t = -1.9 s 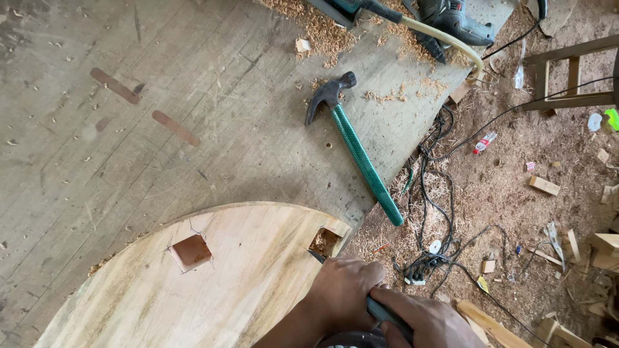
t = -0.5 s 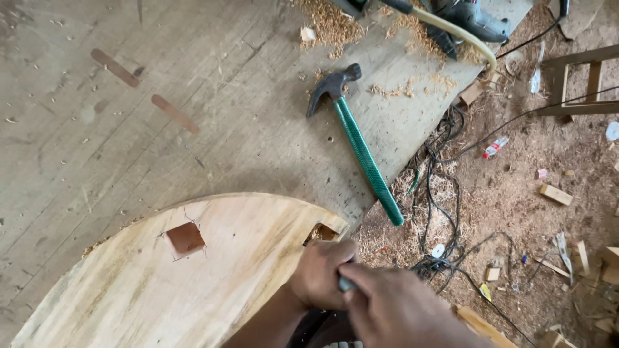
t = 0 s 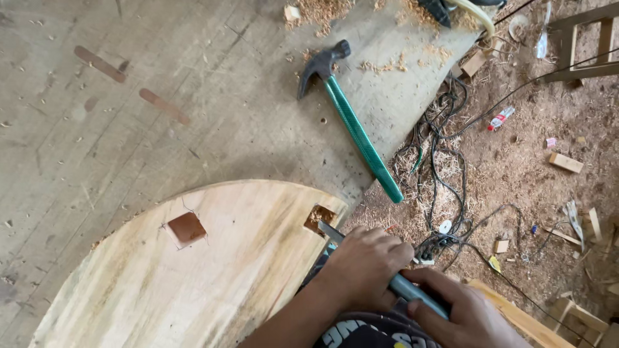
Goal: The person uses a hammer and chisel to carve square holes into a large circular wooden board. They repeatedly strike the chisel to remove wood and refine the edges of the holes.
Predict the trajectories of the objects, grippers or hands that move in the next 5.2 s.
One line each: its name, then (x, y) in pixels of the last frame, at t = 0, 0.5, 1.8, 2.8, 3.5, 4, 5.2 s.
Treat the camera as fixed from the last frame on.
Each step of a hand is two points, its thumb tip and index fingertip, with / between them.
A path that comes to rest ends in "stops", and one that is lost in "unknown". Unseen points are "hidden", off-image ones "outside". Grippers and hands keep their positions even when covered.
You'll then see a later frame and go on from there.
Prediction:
chisel with blue-grey handle: (397, 283) (383, 289) (377, 287) (378, 283) (371, 288) (359, 308) (373, 294)
left hand: (398, 300)/(395, 267) (389, 281)/(386, 264) (384, 277)/(375, 266) (384, 271)/(373, 263) (383, 269)/(366, 263) (369, 271)/(353, 273) (397, 264)/(376, 275)
right hand: (413, 309)/(406, 282) (395, 303)/(386, 273) (394, 302)/(387, 276) (395, 295)/(385, 274) (391, 312)/(384, 281) (368, 317)/(374, 301) (382, 316)/(377, 288)

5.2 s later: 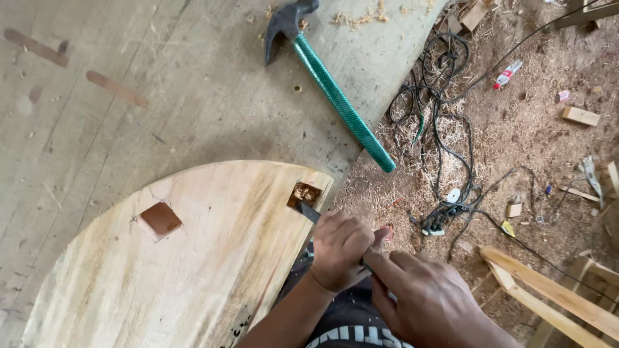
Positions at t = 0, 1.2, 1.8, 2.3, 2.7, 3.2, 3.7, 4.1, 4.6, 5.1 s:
chisel with blue-grey handle: (364, 263) (352, 262) (348, 263) (345, 266) (338, 271) (314, 263) (353, 271) (353, 267) (342, 265) (321, 258)
left hand: (387, 230)/(364, 243) (373, 230)/(352, 243) (371, 235)/(348, 243) (368, 235)/(346, 243) (359, 236)/(340, 246) (339, 228)/(321, 235) (381, 253)/(360, 247) (379, 240)/(359, 243) (368, 237)/(349, 240) (349, 223)/(330, 229)
right hand: (375, 284)/(369, 256) (372, 292)/(356, 251) (366, 295)/(354, 251) (361, 297)/(350, 254) (352, 297)/(342, 256) (321, 276)/(314, 252) (366, 291)/(362, 261) (368, 294)/(364, 258) (356, 287)/(352, 255) (327, 283)/(327, 245)

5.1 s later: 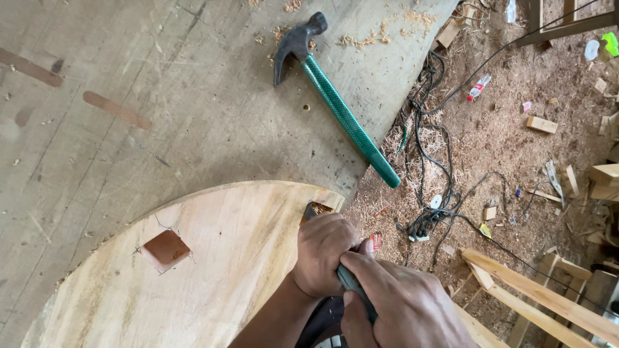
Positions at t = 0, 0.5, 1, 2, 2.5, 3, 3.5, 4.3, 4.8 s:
chisel with blue-grey handle: (344, 275) (374, 252) (382, 273) (391, 275) (402, 261) (402, 264) (400, 268) (401, 263) (402, 275)
left hand: (369, 237)/(350, 245) (389, 243)/(369, 231) (399, 267)/(387, 253) (399, 276)/(395, 244) (422, 250)/(403, 238) (431, 242)/(402, 245) (430, 239)/(402, 245) (399, 235)/(385, 239) (417, 237)/(396, 257)
right hand: (354, 300)/(349, 261) (398, 250)/(380, 244) (395, 302)/(389, 267) (396, 298)/(393, 261) (410, 280)/(406, 253) (414, 279)/(409, 251) (410, 281)/(410, 256) (403, 281)/(398, 262) (419, 295)/(414, 266)

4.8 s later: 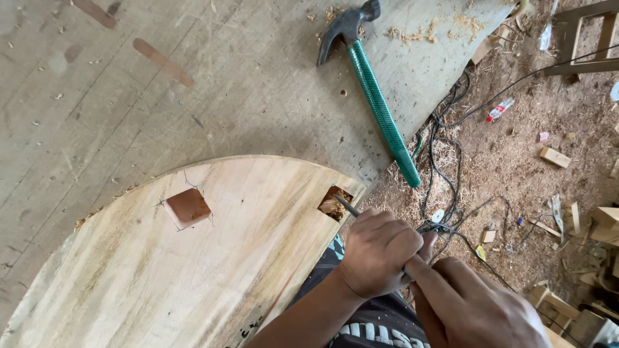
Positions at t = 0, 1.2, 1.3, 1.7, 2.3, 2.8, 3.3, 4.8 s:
chisel with blue-grey handle: (406, 274) (412, 259) (412, 264) (423, 248) (416, 269) (419, 252) (416, 253) (428, 232)
left hand: (430, 237)/(407, 253) (438, 227)/(416, 236) (437, 227)/(412, 236) (424, 233)/(409, 229) (441, 233)/(415, 249) (445, 219)/(419, 236) (438, 221)/(417, 235) (425, 223)/(407, 225)
right hand: (418, 296)/(417, 269) (421, 281)/(419, 256) (427, 267)/(426, 255) (395, 244)/(398, 232) (423, 282)/(420, 259) (423, 271)/(420, 246) (419, 271)/(418, 246) (429, 260)/(430, 231)

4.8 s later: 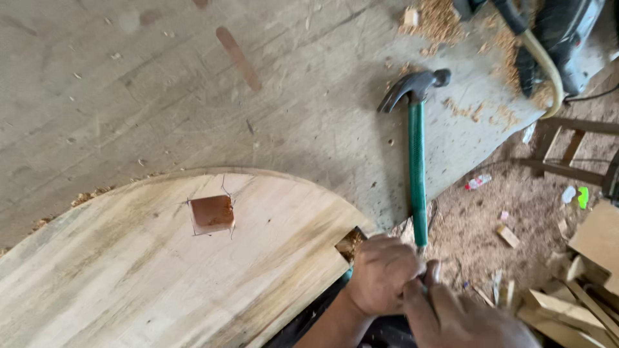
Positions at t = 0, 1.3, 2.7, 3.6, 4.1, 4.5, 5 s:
chisel with blue-grey handle: (422, 285) (402, 302) (416, 303) (407, 286) (399, 282) (394, 275) (428, 309)
left hand: (425, 278)/(408, 275) (431, 293)/(409, 282) (444, 304)/(414, 280) (433, 272)/(403, 269) (421, 295)/(395, 262) (417, 260)/(391, 249) (440, 289)/(421, 289)
right hand: (413, 312)/(419, 282) (412, 325)/(413, 285) (425, 326)/(424, 294) (416, 301)/(414, 275) (410, 291)/(406, 273) (402, 292)/(397, 267) (437, 332)/(431, 301)

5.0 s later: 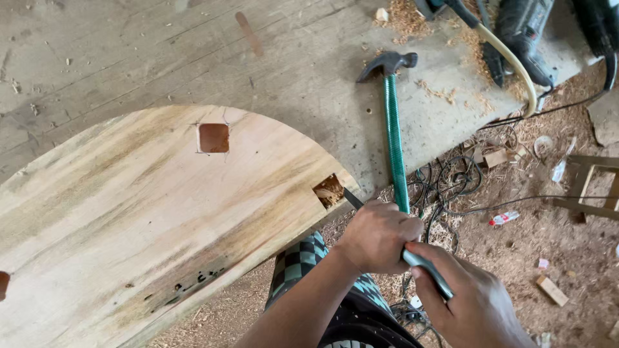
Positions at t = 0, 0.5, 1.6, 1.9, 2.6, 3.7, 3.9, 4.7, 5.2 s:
chisel with blue-grey handle: (409, 257) (405, 260) (383, 246) (385, 244) (369, 223) (376, 213) (376, 213) (377, 211) (373, 208)
left hand: (423, 242)/(403, 241) (407, 264)/(404, 243) (389, 249)/(388, 229) (396, 247)/(387, 225) (380, 218)/(368, 209) (387, 203)/(372, 194) (389, 199)/(373, 197) (386, 203)/(375, 192) (382, 203)/(372, 187)
right hand: (414, 272)/(410, 245) (408, 276)/(413, 245) (382, 257)/(389, 229) (385, 254)/(392, 232) (367, 233)/(375, 217) (378, 229)/(385, 203) (377, 226)/(385, 197) (375, 223)/(381, 200) (374, 219)/(382, 200)

